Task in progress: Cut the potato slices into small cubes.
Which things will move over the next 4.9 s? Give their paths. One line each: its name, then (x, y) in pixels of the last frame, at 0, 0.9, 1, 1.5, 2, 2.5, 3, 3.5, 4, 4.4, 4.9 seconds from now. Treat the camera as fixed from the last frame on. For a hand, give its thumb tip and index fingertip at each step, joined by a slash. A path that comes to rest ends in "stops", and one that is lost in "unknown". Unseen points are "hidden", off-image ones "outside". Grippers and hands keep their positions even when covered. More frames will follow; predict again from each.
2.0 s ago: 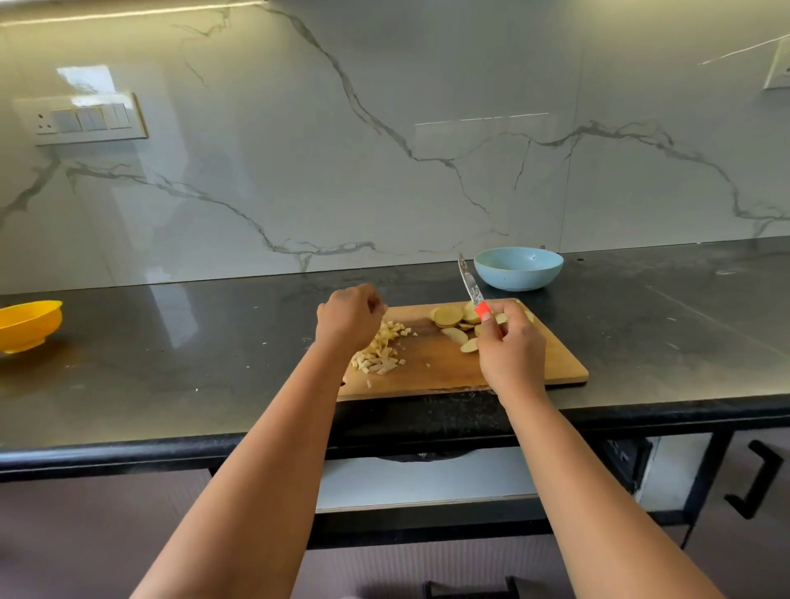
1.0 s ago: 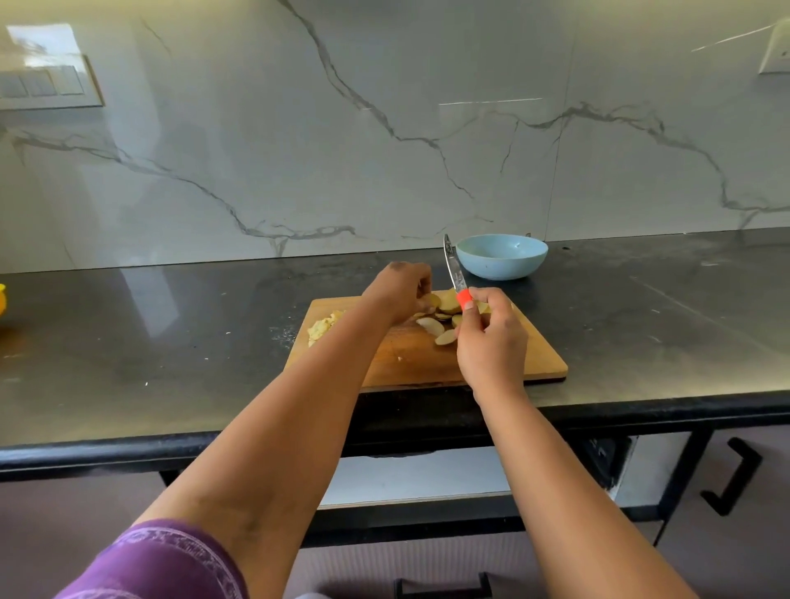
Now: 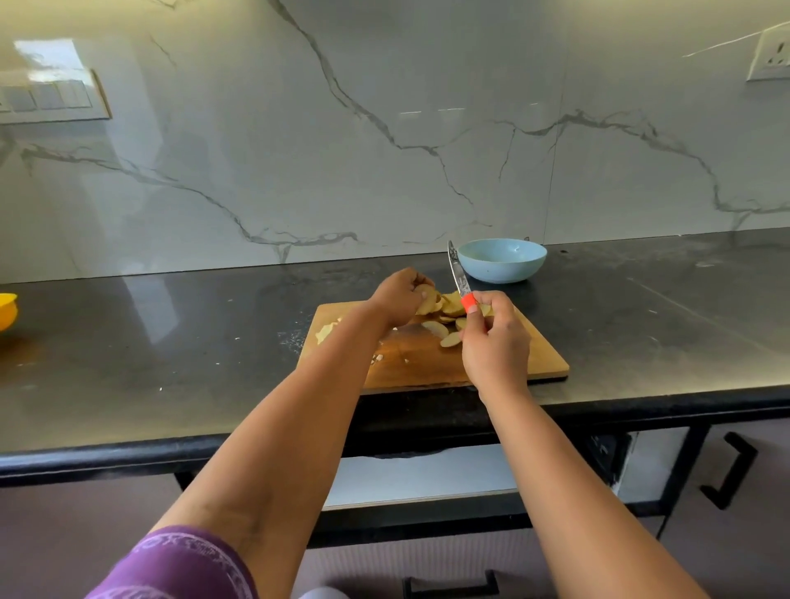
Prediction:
small knife with orange-red handle: (465, 294) (466, 294) (466, 295) (452, 338) (431, 346) (434, 356) (438, 367) (449, 374) (416, 348) (449, 361) (418, 355)
round potato slice: (426, 296) (415, 348) (413, 351) (413, 343) stops
left hand: (422, 292)/(430, 286) (419, 332)/(412, 329) (407, 318)/(405, 320) (414, 339)/(417, 329) (386, 345)/(405, 344) (386, 348)/(400, 356) (386, 345)/(403, 349) (383, 346)/(405, 343) (381, 349)/(399, 354) (377, 341)/(394, 333) (379, 348)/(395, 356)
right hand: (473, 302)/(470, 294) (475, 303)/(471, 292) (473, 301)/(470, 294) (457, 345)/(451, 335) (451, 376)/(442, 353) (432, 368)/(426, 348) (459, 396)/(443, 367) (466, 389)/(458, 372) (432, 374)/(422, 347) (463, 365)/(453, 366) (435, 384)/(424, 354)

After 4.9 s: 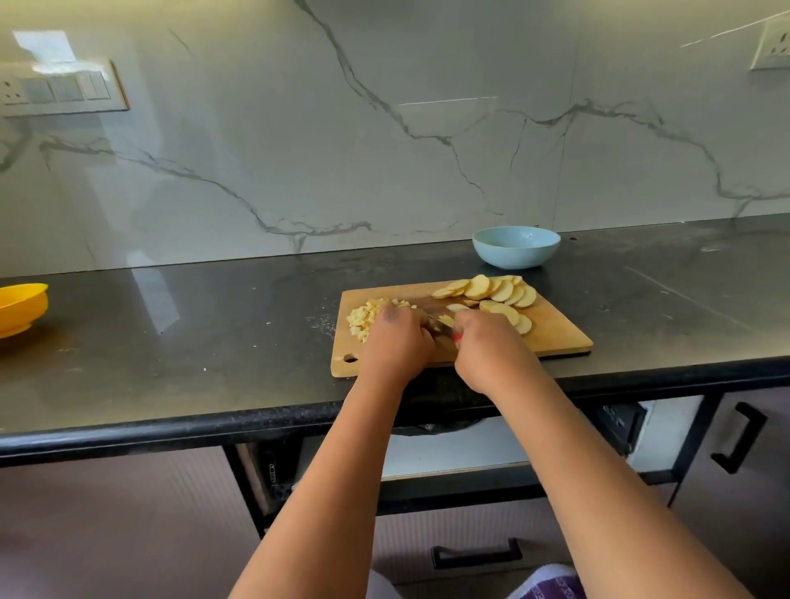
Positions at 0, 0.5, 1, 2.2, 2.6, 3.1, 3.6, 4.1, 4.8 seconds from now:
small knife with orange-red handle: (452, 333) (493, 290) (493, 283) (482, 338) (507, 345) (492, 342) (469, 333) (487, 327) (488, 334)
left hand: (411, 329)/(426, 336) (439, 322)/(435, 313) (461, 323)/(458, 314) (450, 320)/(448, 319) (449, 320)/(445, 319) (449, 321)/(443, 322) (443, 319)/(442, 320) (428, 323)/(435, 322) (424, 330)/(424, 349)
right hand: (469, 359)/(457, 332) (500, 292)/(498, 294) (499, 288)/(496, 287) (500, 350)/(487, 344) (521, 349)/(512, 347) (509, 364)/(496, 347) (492, 353)/(470, 326) (501, 330)/(495, 333) (501, 336)/(494, 338)

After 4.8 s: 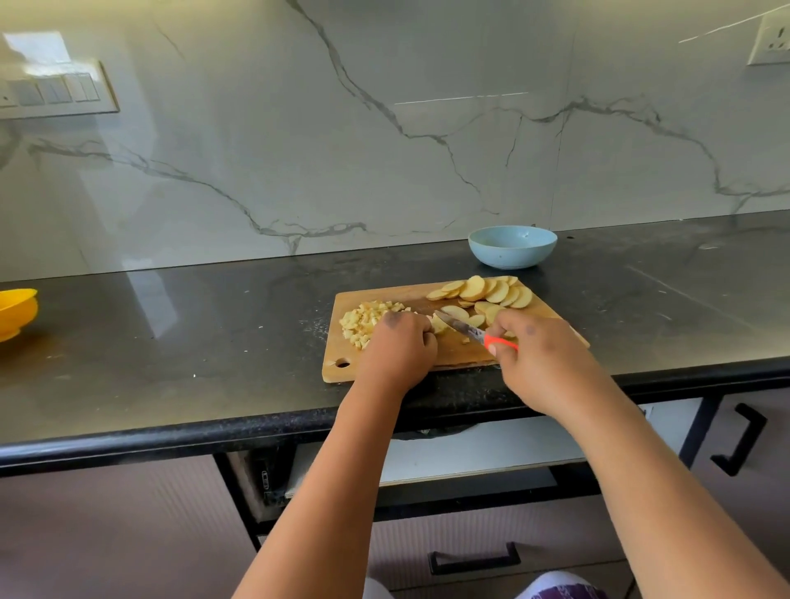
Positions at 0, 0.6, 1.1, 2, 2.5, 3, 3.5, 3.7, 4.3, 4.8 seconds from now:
small knife with orange-red handle: (481, 337) (506, 358) (495, 275) (493, 278) (492, 277) (492, 278) (492, 279) (490, 280) (480, 338) (476, 351)
round potato slice: (437, 295) (437, 295) (437, 295) (437, 295) (448, 287) (436, 283) (451, 330) (442, 335) stops
left hand: (417, 333)/(418, 353) (419, 334)/(426, 343) (486, 339)/(460, 316) (400, 275)/(399, 284) (444, 298)/(440, 282) (448, 299)/(440, 278) (441, 303)/(433, 315) (419, 304)/(422, 303) (438, 327)/(439, 332) (421, 332)/(440, 330)
right hand: (494, 339)/(488, 341) (513, 356)/(512, 361) (499, 278)/(497, 277) (498, 284)/(495, 278) (498, 285)/(495, 276) (498, 284)/(496, 277) (498, 284)/(496, 279) (495, 286)/(494, 280) (490, 341)/(484, 342) (499, 368)/(482, 357)

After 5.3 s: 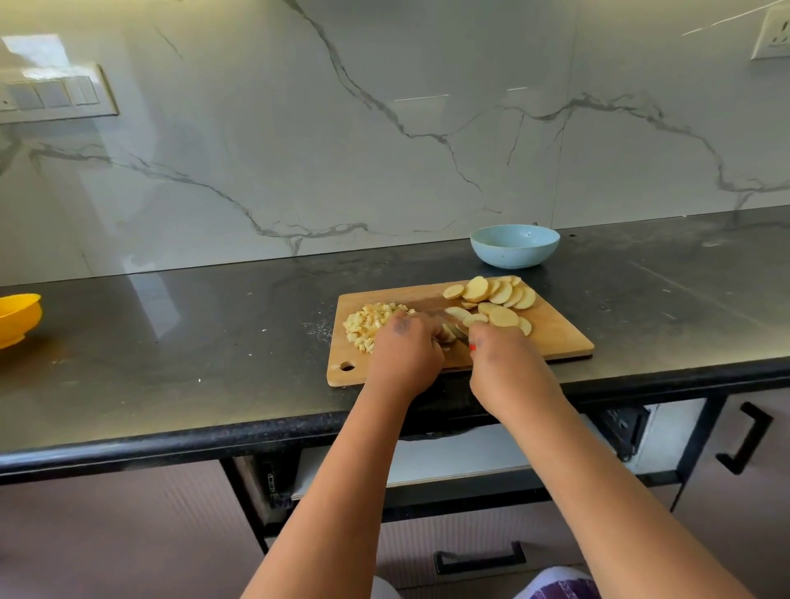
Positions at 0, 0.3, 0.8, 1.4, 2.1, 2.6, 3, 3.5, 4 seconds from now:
small knife with orange-red handle: (467, 342) (488, 356) (484, 363) (457, 343) (494, 291) (490, 294) (488, 331) (491, 343) (493, 355)
left hand: (423, 337)/(440, 341) (425, 337)/(443, 332) (419, 342)/(445, 342) (416, 345)/(438, 349) (473, 340)/(459, 327) (463, 326)/(449, 315) (448, 332)/(446, 329) stops
right hand: (489, 355)/(472, 348) (505, 368)/(496, 365) (507, 375)/(492, 371) (473, 361)/(461, 352) (496, 300)/(499, 295) (494, 304)/(495, 301) (497, 337)/(492, 339) (499, 348)/(497, 355) (516, 371)/(502, 364)

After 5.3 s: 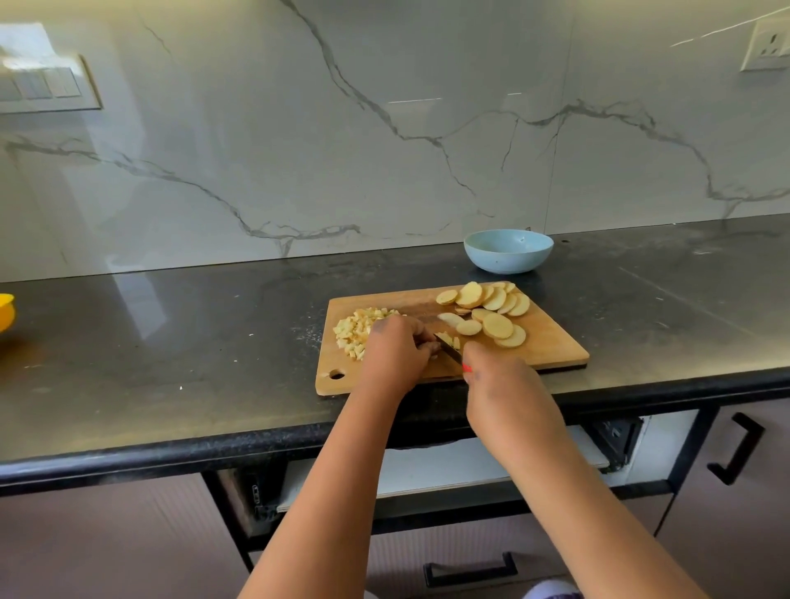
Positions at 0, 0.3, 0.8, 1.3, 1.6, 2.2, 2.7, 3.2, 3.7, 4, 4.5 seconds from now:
small knife with orange-red handle: (460, 361) (491, 369) (453, 357) (533, 350) (500, 282) (500, 288) (500, 287) (500, 287) (506, 286) (498, 335) (500, 348)
round potato slice: hidden hidden (449, 295) (449, 295) (449, 295) (449, 295) (449, 295) (451, 292) (455, 341) (448, 340) (447, 341)
left hand: (432, 340)/(436, 343) (435, 340)/(431, 340) (428, 342)/(433, 344) (420, 336)/(422, 331) (475, 331)/(451, 320) (404, 296)/(410, 297) (450, 310)/(452, 281) (453, 297)/(447, 297) (450, 345)/(453, 324) (469, 333)/(442, 332) (435, 343)/(447, 331)
right hand: (478, 366)/(471, 371) (499, 375)/(495, 372) (468, 367)/(462, 370) (544, 346)/(540, 351) (507, 289)/(504, 282) (507, 295)/(506, 289) (506, 295)/(504, 287) (506, 295)/(505, 286) (511, 294)/(504, 291) (508, 337)/(504, 332) (511, 359)/(505, 350)

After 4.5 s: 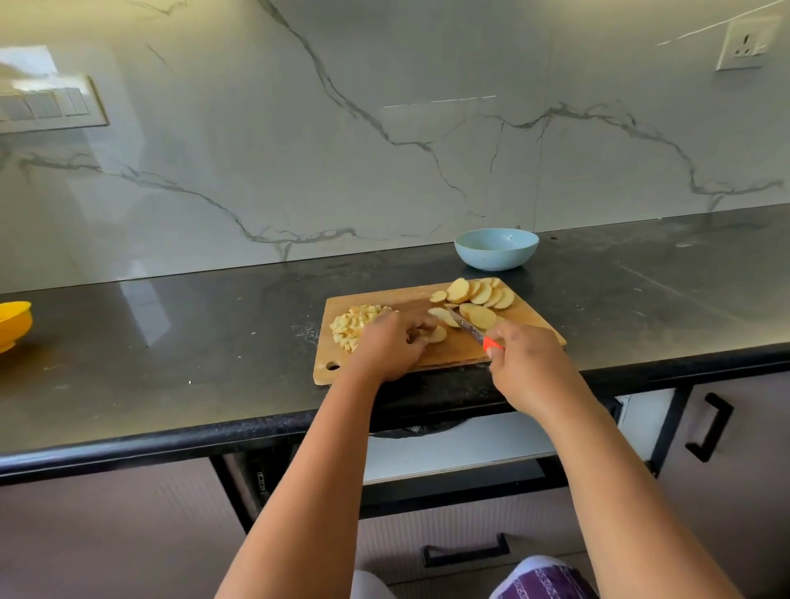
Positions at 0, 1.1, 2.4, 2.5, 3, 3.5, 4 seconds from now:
small knife with orange-red handle: (481, 337) (478, 361) (462, 348) (470, 353) (473, 343) (443, 333) (469, 350)
left hand: (424, 335)/(435, 324) (408, 333)/(424, 332) (407, 333)/(425, 331) (406, 334)/(427, 333) (407, 332)/(422, 328) (403, 334)/(420, 337) (403, 334)/(422, 331)
right hand: (492, 346)/(487, 339) (492, 373)/(484, 369) (480, 362)/(464, 354) (493, 373)/(477, 358) (481, 348)/(477, 346) (456, 351)/(443, 327) (479, 361)/(474, 355)

